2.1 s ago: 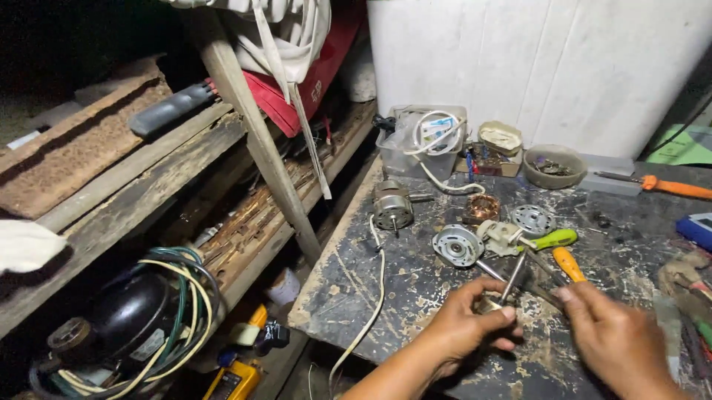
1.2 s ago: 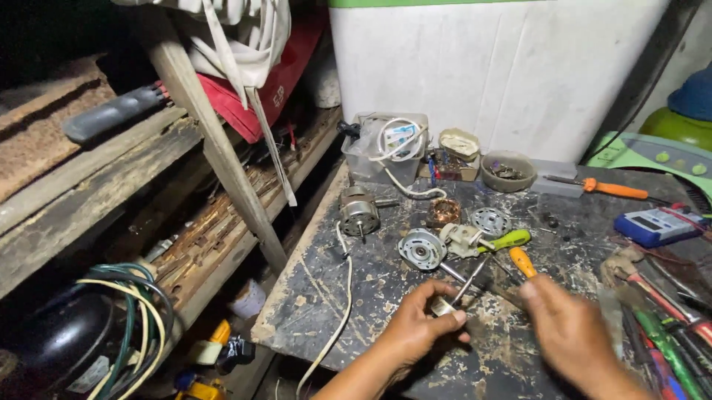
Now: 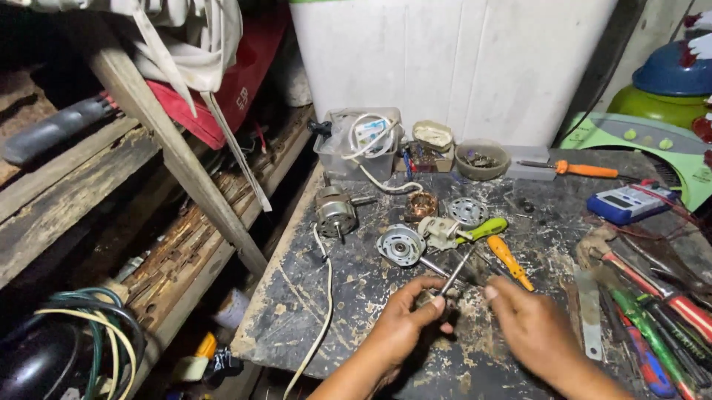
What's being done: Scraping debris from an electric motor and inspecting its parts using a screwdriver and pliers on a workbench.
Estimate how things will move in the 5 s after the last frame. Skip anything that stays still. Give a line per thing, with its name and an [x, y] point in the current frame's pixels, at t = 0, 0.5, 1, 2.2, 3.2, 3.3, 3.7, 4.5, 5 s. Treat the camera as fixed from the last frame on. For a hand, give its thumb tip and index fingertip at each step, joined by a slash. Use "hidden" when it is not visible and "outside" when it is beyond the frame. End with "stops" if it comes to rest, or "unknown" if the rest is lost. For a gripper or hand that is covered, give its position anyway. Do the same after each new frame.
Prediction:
metal motor rotor with shaft: [438, 298] [435, 300] [426, 307] [453, 313] [458, 322] [447, 315] [448, 310] [445, 317] [439, 317]
thin metal scraping blade: [473, 284] [466, 275] [451, 310] [480, 298] [490, 275] [474, 307] [472, 307] [484, 278] [494, 287]
left hand: [443, 307]/[449, 289] [432, 307]/[442, 297] [441, 320]/[433, 296] [456, 322]/[446, 318] [441, 311]/[448, 311] [449, 308]/[444, 307] [459, 313]/[443, 310] [441, 307]/[440, 316] [446, 320]/[437, 317]
right hand: [489, 305]/[484, 294] [482, 301]/[477, 300] [476, 311]/[470, 307] [505, 324]/[505, 323] [513, 304]/[504, 314] [503, 329]/[502, 343] [501, 324]/[496, 340] [504, 298]/[501, 302] [513, 312]/[510, 316]

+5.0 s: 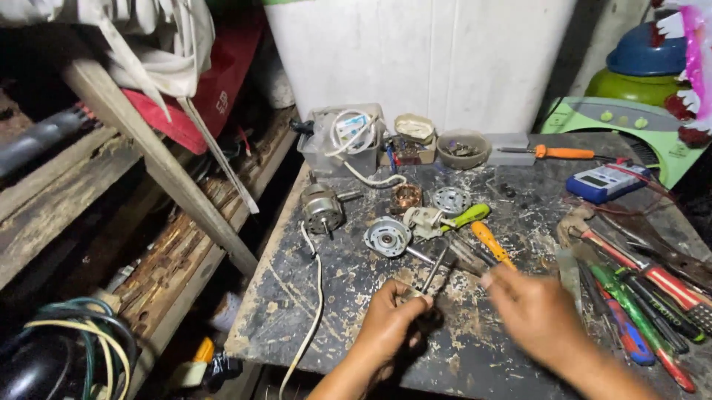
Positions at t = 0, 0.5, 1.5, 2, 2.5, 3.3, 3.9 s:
metal motor rotor with shaft: [419, 298] [411, 298] [406, 290] [406, 293] [400, 290] [420, 294] [413, 298]
thin metal scraping blade: [469, 263] [434, 288] [434, 291] [440, 273] [426, 286] [431, 300] [429, 289]
left hand: [426, 301]/[417, 298] [419, 304]/[412, 296] [400, 294]/[414, 278] [400, 294]/[416, 276] [399, 291]/[411, 277] [418, 294]/[422, 296] [427, 312]/[421, 294]
right hand: [488, 286]/[486, 290] [470, 300]/[466, 297] [463, 294]/[458, 288] [457, 296]/[454, 307] [446, 310]/[446, 324] [442, 316]/[437, 316] [441, 296]/[434, 285]

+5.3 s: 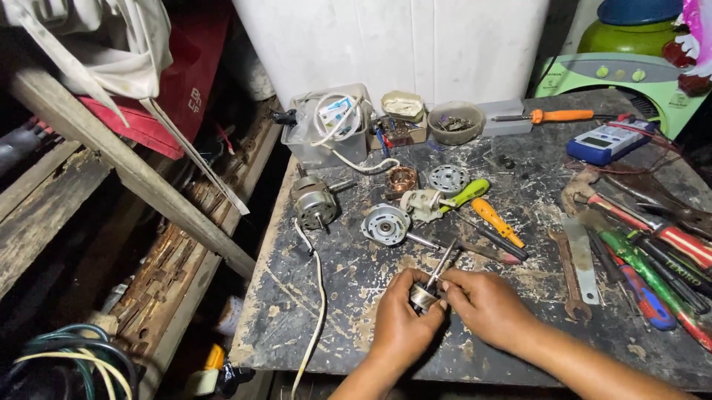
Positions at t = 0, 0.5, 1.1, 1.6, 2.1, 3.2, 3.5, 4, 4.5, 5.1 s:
thin metal scraping blade: [438, 286] [436, 289] [440, 272] [442, 269] [439, 271] [435, 276] [439, 279] [441, 273] [442, 267] [437, 286]
right hand: [452, 291]/[443, 290] [448, 289]/[440, 293] [449, 276]/[450, 296] [450, 274]/[451, 288] [458, 277]/[449, 273] [455, 280]/[454, 281] [457, 274]/[456, 280] [461, 278]/[455, 274] [461, 276]/[458, 277] [454, 284]/[452, 289]

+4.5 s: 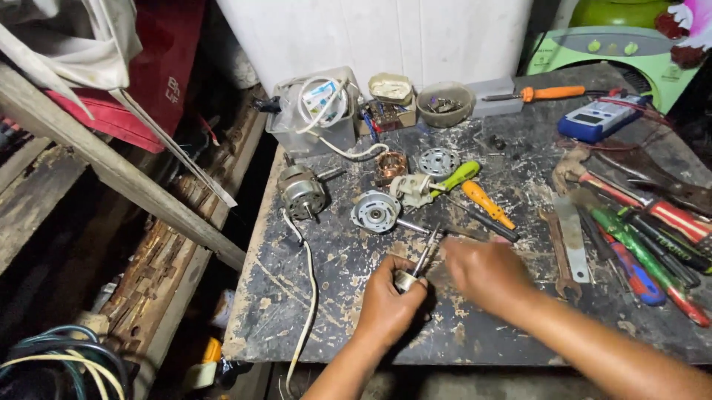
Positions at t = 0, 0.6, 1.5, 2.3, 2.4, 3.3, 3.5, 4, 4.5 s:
metal motor rotor with shaft: [409, 280] [414, 284] [408, 279] [410, 278] [411, 278] [424, 285] [423, 283] stops
thin metal scraping blade: [434, 253] [429, 272] [432, 242] [426, 255] [423, 266] [441, 256] [437, 256] [441, 258] [439, 249]
left hand: [422, 286]/[414, 273] [427, 296]/[416, 271] [421, 290]/[409, 265] [420, 290]/[411, 264] [422, 288]/[410, 264] [430, 300]/[411, 274] [432, 298]/[409, 272] [431, 292]/[406, 276] [425, 295]/[405, 277]
right hand: [453, 261]/[450, 262] [447, 270]/[444, 275] [448, 258]/[446, 265] [442, 266]/[429, 259] [443, 267]/[429, 253] [451, 264]/[451, 267] [454, 263]/[449, 263] stops

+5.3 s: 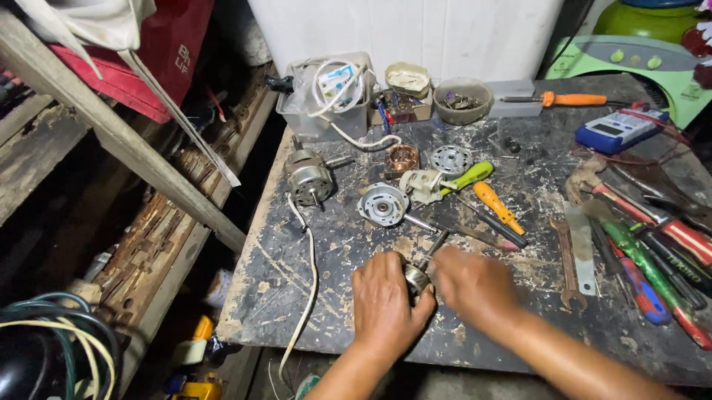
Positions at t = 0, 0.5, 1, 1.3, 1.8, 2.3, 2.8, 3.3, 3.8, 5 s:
metal motor rotor with shaft: [417, 276] [412, 275] [415, 270] [412, 270] [409, 271] [409, 270] [407, 268] [406, 271] [405, 270] [400, 268]
thin metal scraping blade: [428, 259] [427, 266] [424, 266] [426, 256] [432, 248] [430, 251] [430, 250] [426, 245] [417, 253] [412, 256]
left hand: [425, 288]/[402, 271] [421, 280]/[397, 270] [422, 281]/[398, 266] [421, 279]/[398, 269] [416, 277]/[396, 273] [416, 274]/[397, 273] [416, 276]/[394, 267] [415, 278]/[393, 271] [412, 278]/[392, 270] [407, 277]/[388, 270]
right hand: [446, 266]/[442, 269] [449, 265]/[442, 271] [444, 265]/[436, 267] [442, 261]/[441, 264] [448, 254]/[445, 254] [446, 258]/[440, 261] [445, 259]/[438, 261] [446, 251]/[435, 248] [439, 259]/[429, 258] [431, 261]/[419, 254]

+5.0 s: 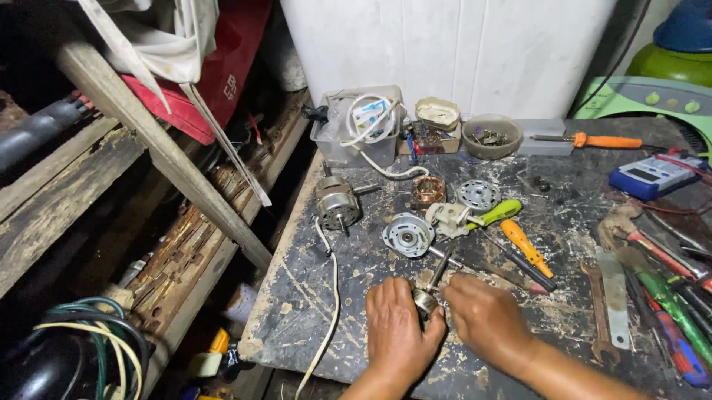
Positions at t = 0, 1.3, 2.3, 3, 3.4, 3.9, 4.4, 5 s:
metal motor rotor with shaft: [426, 298] [421, 293] [408, 288] [403, 286] [418, 298] [501, 327] [520, 337] [514, 330]
thin metal scraping blade: [438, 287] [435, 271] [428, 268] [421, 277] [452, 274] [523, 296] [548, 298] [522, 311]
left hand: [433, 308]/[414, 299] [427, 296]/[409, 299] [396, 279]/[390, 283] [390, 277]/[387, 280] [434, 299]/[407, 296] [521, 335]/[486, 322] [544, 347]/[504, 330] [518, 352]/[498, 326]
right hand: [458, 293]/[446, 285] [458, 287]/[444, 279] [445, 281]/[433, 270] [438, 287]/[428, 282] [470, 279]/[463, 278] [544, 314]/[536, 300] [572, 320]/[564, 309] [542, 332]/[527, 318]

